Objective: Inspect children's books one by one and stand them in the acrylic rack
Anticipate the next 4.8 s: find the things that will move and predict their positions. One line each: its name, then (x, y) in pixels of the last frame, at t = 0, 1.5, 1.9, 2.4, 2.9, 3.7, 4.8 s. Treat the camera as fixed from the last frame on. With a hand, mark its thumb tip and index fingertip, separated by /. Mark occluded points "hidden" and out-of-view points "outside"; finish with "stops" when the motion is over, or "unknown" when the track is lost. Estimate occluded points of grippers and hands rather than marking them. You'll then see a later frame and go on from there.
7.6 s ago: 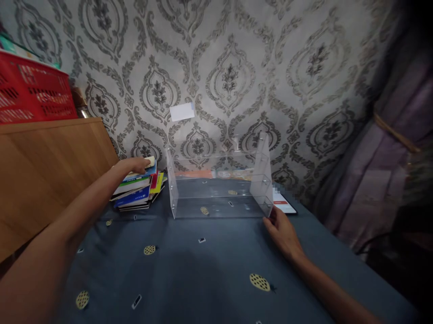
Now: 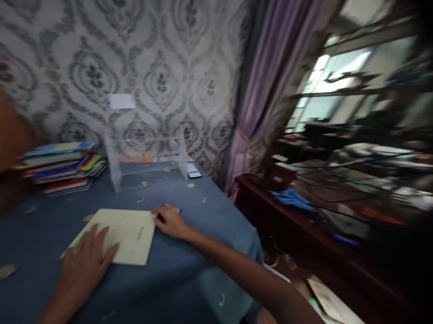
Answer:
thin cream-yellow paperback book: (116, 234) (153, 228) (151, 233) (143, 231) (147, 221) (139, 220) (139, 223)
left hand: (111, 243)/(108, 230) (146, 202)/(147, 194) (146, 202)/(148, 193) (162, 196)/(166, 188) (168, 226)/(177, 209) (130, 212)/(131, 198) (129, 198)/(132, 193)
right hand: (154, 219)/(150, 214) (151, 199)/(145, 192) (167, 194)/(162, 187) (169, 193)/(162, 187) (168, 193)/(163, 190) (167, 198)/(163, 193) (141, 198)/(133, 193)

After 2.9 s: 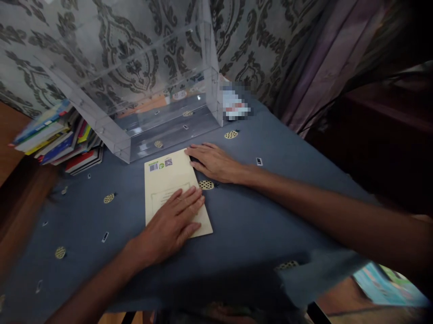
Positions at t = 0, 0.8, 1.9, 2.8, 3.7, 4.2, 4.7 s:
thin cream-yellow paperback book: (174, 193) (160, 189) (163, 192) (160, 191) (156, 188) stops
left hand: (198, 224)/(209, 197) (141, 202)/(140, 180) (140, 177)/(144, 167) (159, 167)/(165, 157) (176, 201)/(188, 185) (183, 227)/(195, 208) (175, 221)/(189, 208)
right hand: (191, 162)/(183, 155) (192, 169)/(186, 159) (156, 174)/(146, 167) (181, 182)/(172, 176) (186, 173)/(178, 171) (184, 177)/(175, 176) (182, 183)/(175, 185)

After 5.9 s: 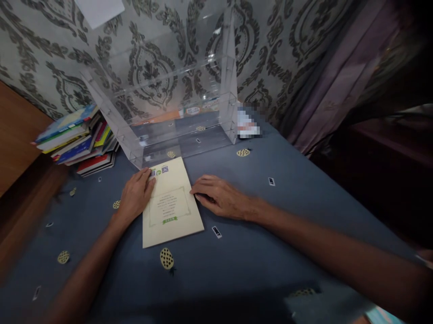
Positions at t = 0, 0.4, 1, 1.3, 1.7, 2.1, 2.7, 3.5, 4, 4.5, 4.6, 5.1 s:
thin cream-yellow paperback book: (168, 199) (168, 199) (168, 200) (164, 208) (163, 209) (164, 210) (151, 221) (151, 219) (150, 220) (150, 221) (153, 217) (154, 205)
left hand: (154, 179)/(154, 170) (167, 173)/(168, 165) (180, 171)/(183, 162) (181, 182)/(187, 170) (181, 183)/(187, 170) (186, 194)/(191, 182) (186, 210)/(184, 209) (180, 192)/(178, 197) (181, 191)/(178, 196) (148, 207)/(148, 193) (147, 205)/(145, 194) (148, 193)/(145, 185)
right hand: (196, 196)/(189, 198) (195, 196)/(189, 197) (195, 200)/(189, 200) (193, 211)/(187, 212) (192, 211)/(187, 212) (192, 182)/(179, 176) (192, 186)/(181, 182) (198, 186)/(182, 174) (198, 184)/(181, 171) (190, 195)/(176, 189) (184, 193)/(173, 187) (176, 184)/(166, 175)

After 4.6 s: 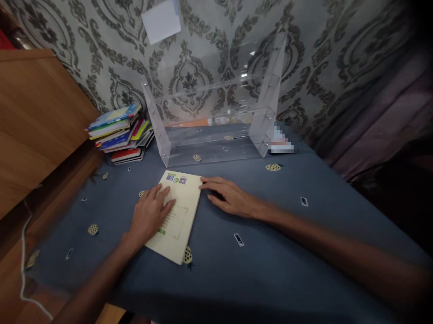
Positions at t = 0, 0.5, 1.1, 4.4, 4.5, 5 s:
thin cream-yellow paperback book: (175, 212) (176, 201) (177, 198) (171, 205) stops
left hand: (171, 199)/(169, 189) (173, 188)/(170, 181) (174, 182)/(172, 175) (150, 213)/(158, 205) (152, 215)/(158, 204) (156, 218)/(160, 204)
right hand: (208, 195)/(198, 188) (200, 185)/(191, 175) (199, 183)/(190, 172) outside outside (179, 232)/(169, 214)

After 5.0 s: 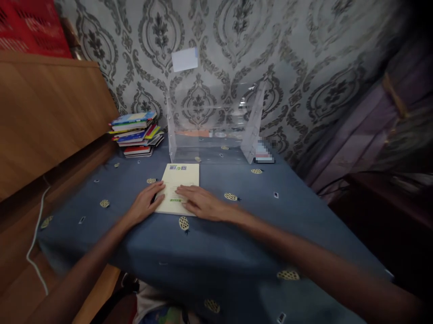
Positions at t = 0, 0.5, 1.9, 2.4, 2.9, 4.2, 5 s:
thin cream-yellow paperback book: (179, 187) (180, 188) (181, 185) (181, 184) (182, 185) (188, 191) (188, 191)
left hand: (164, 195)/(167, 188) (169, 189)/(172, 180) (194, 214)/(199, 201) (192, 210)/(199, 202) (181, 193)/(183, 183) (211, 190)/(209, 185) (213, 192)/(208, 185)
right hand: (183, 206)/(175, 194) (197, 173)/(192, 167) (200, 189)/(190, 185) (205, 202)/(192, 195) (205, 206)/(193, 203) (233, 166)/(228, 164) (224, 177)/(218, 176)

